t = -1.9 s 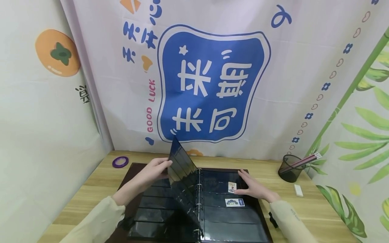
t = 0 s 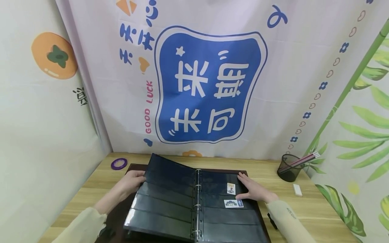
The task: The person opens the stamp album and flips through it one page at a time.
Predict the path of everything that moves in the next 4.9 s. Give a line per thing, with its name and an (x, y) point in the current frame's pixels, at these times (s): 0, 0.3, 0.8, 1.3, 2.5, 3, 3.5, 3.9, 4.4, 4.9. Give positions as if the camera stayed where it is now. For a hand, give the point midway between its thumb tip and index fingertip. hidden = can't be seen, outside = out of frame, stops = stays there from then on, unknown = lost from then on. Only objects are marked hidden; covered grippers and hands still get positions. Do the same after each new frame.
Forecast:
left hand: (143, 176) (139, 184) (140, 189) (147, 194) unknown
right hand: (231, 185) (231, 185) (232, 185) (234, 184) (233, 184) (233, 184) (233, 184) (235, 181) (241, 184) (240, 175)

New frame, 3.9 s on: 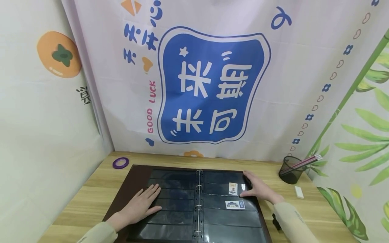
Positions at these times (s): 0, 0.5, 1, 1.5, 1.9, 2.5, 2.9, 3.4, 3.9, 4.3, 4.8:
black album page with two white stamps: (230, 205) (231, 205) (232, 202) (228, 195) (226, 190) (219, 185) (218, 185) (214, 184) (214, 186) (210, 186) (204, 186)
right hand: (236, 182) (243, 185) (241, 176) (237, 165) (233, 159) (225, 154) (225, 153) (217, 147) (215, 151) (212, 163) (204, 165)

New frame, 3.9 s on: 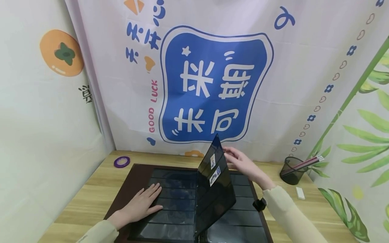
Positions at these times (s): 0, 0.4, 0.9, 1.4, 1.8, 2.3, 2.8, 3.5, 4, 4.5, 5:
black album page with two white stamps: (215, 186) (211, 186) (205, 186) (198, 186) (177, 188) (166, 199) (169, 204) stops
left hand: (157, 196) (165, 185) (198, 154) (195, 153) (165, 157) (143, 179) (144, 190) (154, 194) stops
right hand: (217, 151) (214, 163) (206, 165) (197, 165) (216, 167) (232, 177) (236, 183) stops

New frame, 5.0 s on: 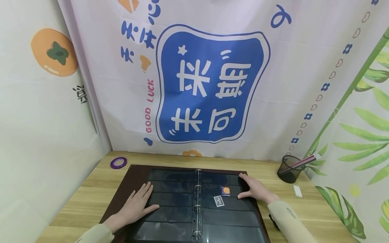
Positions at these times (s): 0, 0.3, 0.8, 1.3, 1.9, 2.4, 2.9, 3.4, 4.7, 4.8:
black album page with orange and gray stamps: (229, 206) (229, 206) (229, 205) (230, 205) (230, 197) (223, 191) (220, 189) (210, 187) (181, 188) (172, 189)
right hand: (232, 184) (232, 185) (235, 182) (242, 189) (240, 175) (235, 165) (226, 158) (217, 157) (188, 167) (194, 168)

